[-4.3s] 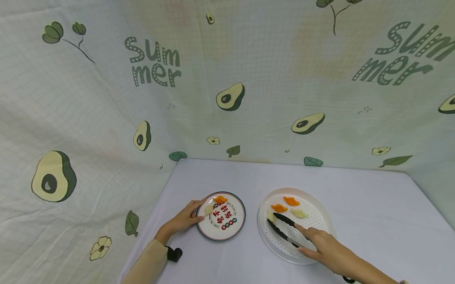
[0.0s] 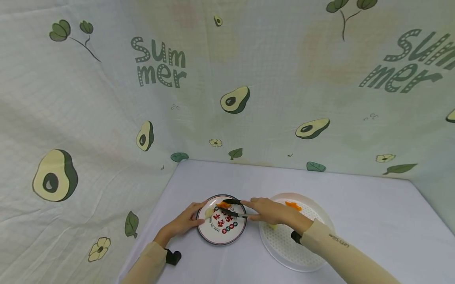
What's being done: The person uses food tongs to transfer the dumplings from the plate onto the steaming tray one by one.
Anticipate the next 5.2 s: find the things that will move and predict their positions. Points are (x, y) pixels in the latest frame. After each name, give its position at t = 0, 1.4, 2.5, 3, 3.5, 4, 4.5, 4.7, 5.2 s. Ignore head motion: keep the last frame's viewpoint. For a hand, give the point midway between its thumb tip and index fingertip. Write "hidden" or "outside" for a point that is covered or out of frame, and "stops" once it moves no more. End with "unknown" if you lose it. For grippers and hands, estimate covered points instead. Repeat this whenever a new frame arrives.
black-tipped metal food tongs: (242, 210) (257, 209) (304, 227) (317, 236) (319, 242) (318, 243) (315, 235) (307, 231) (280, 224)
orange dumpling: (224, 205) (233, 202) (275, 213) (289, 221) (290, 227) (291, 229) (287, 229) stops
right hand: (247, 214) (262, 214) (312, 233) (327, 243) (329, 250) (329, 251) (326, 242) (319, 237) (289, 228)

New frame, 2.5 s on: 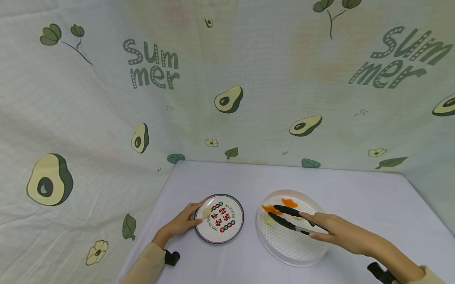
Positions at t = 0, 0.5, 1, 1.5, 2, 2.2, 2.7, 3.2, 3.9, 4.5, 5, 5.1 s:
black-tipped metal food tongs: (299, 222) (312, 230) (314, 236) (313, 238) (310, 230) (302, 225) (275, 220) (249, 213) (232, 204) (229, 208) stops
orange dumpling: (270, 210) (284, 217) (286, 223) (286, 225) (283, 224) stops
right hand: (306, 228) (322, 237) (324, 243) (323, 245) (321, 236) (314, 231) (284, 223) (257, 216) (239, 207) (234, 211) stops

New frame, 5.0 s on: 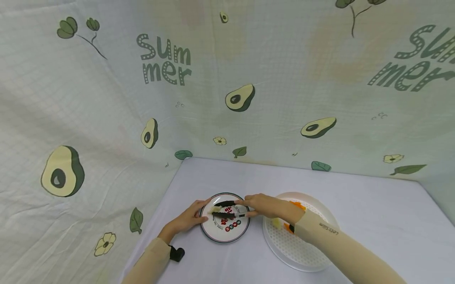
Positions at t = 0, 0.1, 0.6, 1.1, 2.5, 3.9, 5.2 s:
black-tipped metal food tongs: (236, 209) (236, 209) (239, 210) (252, 211) (320, 243) (326, 250) (283, 227)
pale white dumpling: (215, 209) (216, 209) (218, 210) (227, 209) (286, 231) (298, 240) (297, 245)
right hand: (242, 213) (242, 213) (244, 214) (258, 215) (330, 252) (338, 260) (289, 236)

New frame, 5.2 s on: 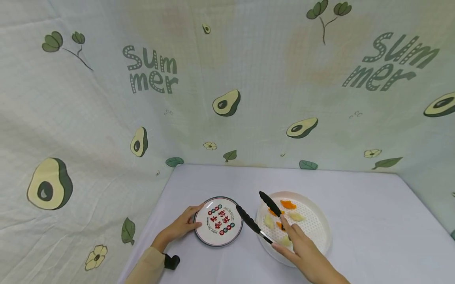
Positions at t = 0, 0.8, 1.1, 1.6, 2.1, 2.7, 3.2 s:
black-tipped metal food tongs: (272, 224) (232, 227) (230, 229) (232, 229) stops
right hand: (279, 232) (237, 233) (233, 234) (234, 235) (233, 237) (237, 239) (237, 243)

